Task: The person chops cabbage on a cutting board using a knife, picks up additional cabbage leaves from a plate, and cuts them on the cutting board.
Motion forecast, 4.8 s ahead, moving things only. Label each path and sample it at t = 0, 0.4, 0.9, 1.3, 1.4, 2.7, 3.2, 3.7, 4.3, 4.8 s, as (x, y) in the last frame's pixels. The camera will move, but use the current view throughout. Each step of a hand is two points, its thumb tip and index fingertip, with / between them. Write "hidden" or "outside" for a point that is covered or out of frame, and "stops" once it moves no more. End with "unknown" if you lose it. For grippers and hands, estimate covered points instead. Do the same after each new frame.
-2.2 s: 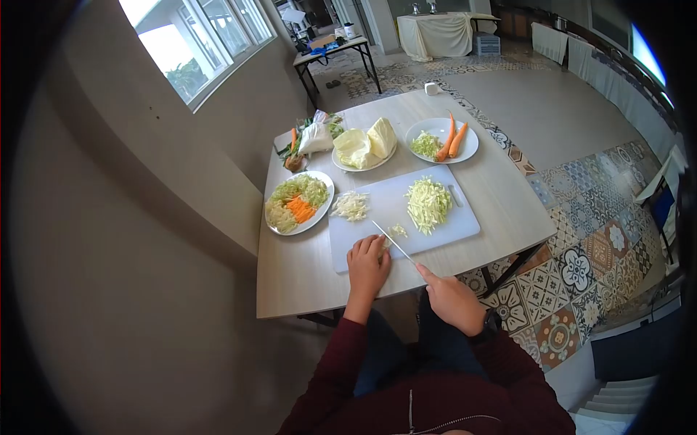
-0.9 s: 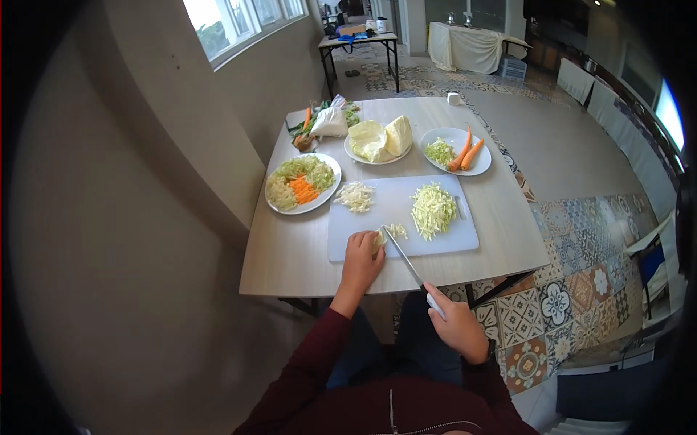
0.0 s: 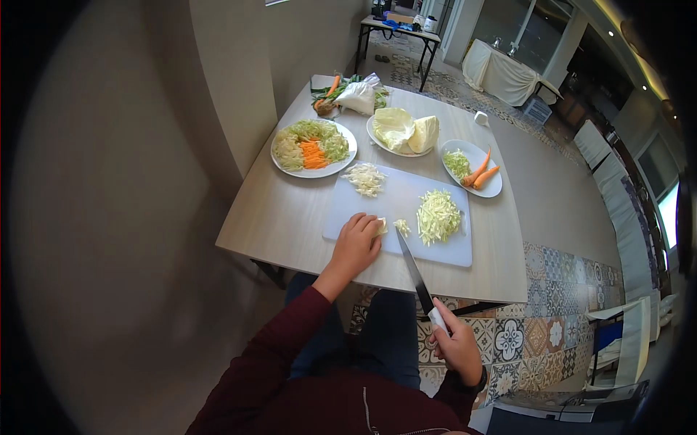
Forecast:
kitchen knife with white handle: (420, 286) (424, 277) (404, 270) (407, 281) (408, 282) (401, 276) (400, 277) (399, 265) (407, 269) (410, 270)
right hand: (436, 328)/(436, 300) (435, 321)/(437, 292) (415, 313)/(417, 286) (419, 321)/(418, 294) (419, 321)/(418, 295) (405, 324)/(410, 295) (406, 323)/(409, 294) (408, 304)/(409, 278) (413, 310)/(415, 286) (414, 311)/(418, 287)

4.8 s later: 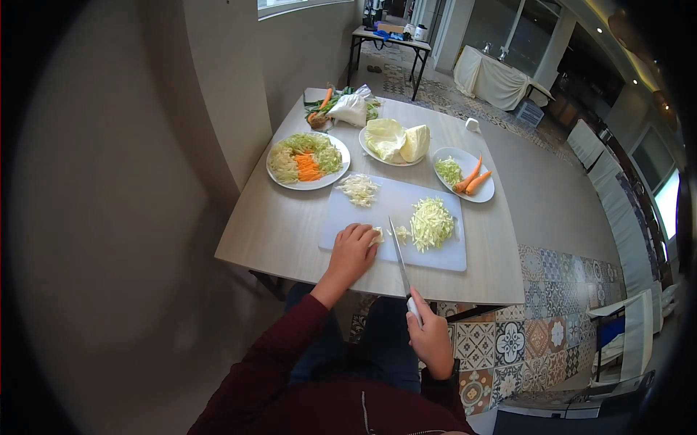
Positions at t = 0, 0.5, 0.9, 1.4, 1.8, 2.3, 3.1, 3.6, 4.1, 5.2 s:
kitchen knife with white handle: (404, 276) (396, 277) (393, 278) (390, 273) (390, 268) (393, 279) (400, 279) (398, 279) (412, 274) (414, 272)
right hand: (410, 316)/(413, 292) (403, 318)/(406, 293) (397, 319)/(401, 292) (395, 314)/(400, 287) (393, 306)/(398, 280) (397, 318)/(402, 291) (408, 316)/(410, 292) (404, 316)/(409, 286) (423, 304)/(432, 301) (425, 300)/(438, 301)

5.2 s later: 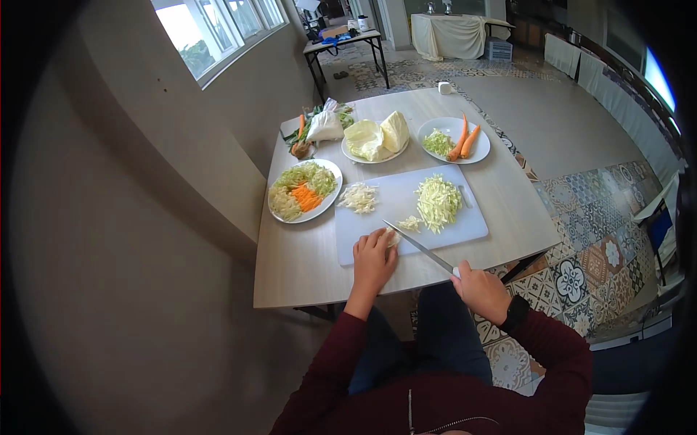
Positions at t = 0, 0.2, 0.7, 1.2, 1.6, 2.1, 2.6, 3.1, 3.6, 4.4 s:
kitchen knife with white handle: (433, 257) (434, 259) (432, 261) (422, 255) (435, 266) (426, 257) (432, 257) (429, 261) (431, 266) (416, 255)
right hand: (454, 279)/(467, 275) (451, 284)/(464, 281) (456, 286)/(459, 283) (447, 279)/(449, 278) (465, 293)/(467, 291) (451, 284)/(454, 281) (457, 281)/(463, 279) (455, 285)/(458, 284) (456, 295)/(461, 292) (442, 282)/(445, 279)

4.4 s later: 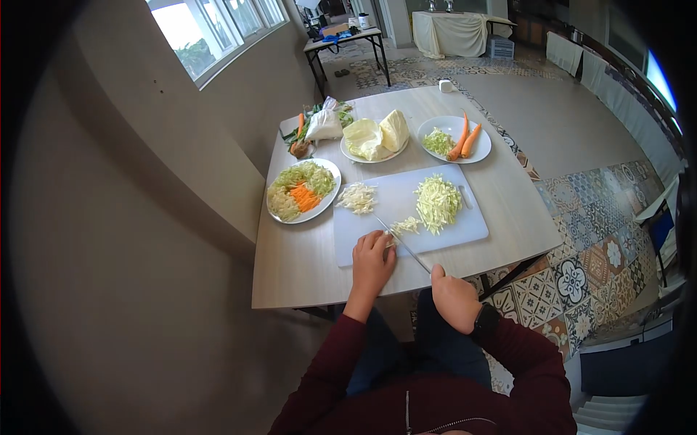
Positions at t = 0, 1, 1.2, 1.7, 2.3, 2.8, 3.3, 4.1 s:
kitchen knife with white handle: (415, 257) (431, 267) (430, 266) (428, 265) (428, 267) (417, 256) (428, 266) (433, 264)
right hand: (441, 284)/(443, 282) (451, 296)/(456, 288) (450, 296)/(453, 279) (450, 297)/(450, 270) (449, 296)/(459, 294) (446, 285)/(448, 281) (453, 297)/(461, 292) (453, 295)/(464, 289)

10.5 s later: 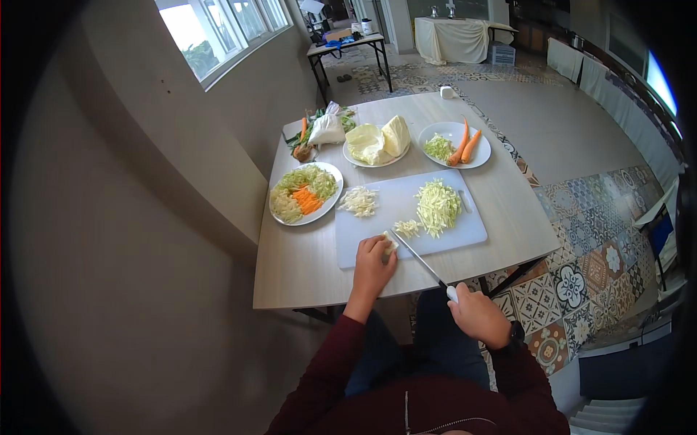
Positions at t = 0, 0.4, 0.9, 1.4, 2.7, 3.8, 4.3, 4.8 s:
right hand: (450, 304)/(463, 299) (456, 303)/(468, 299) (453, 304)/(466, 299) (453, 306)/(464, 302) (452, 303)/(463, 299) (451, 301)/(463, 295) (453, 303)/(464, 298) (445, 288)/(453, 286)

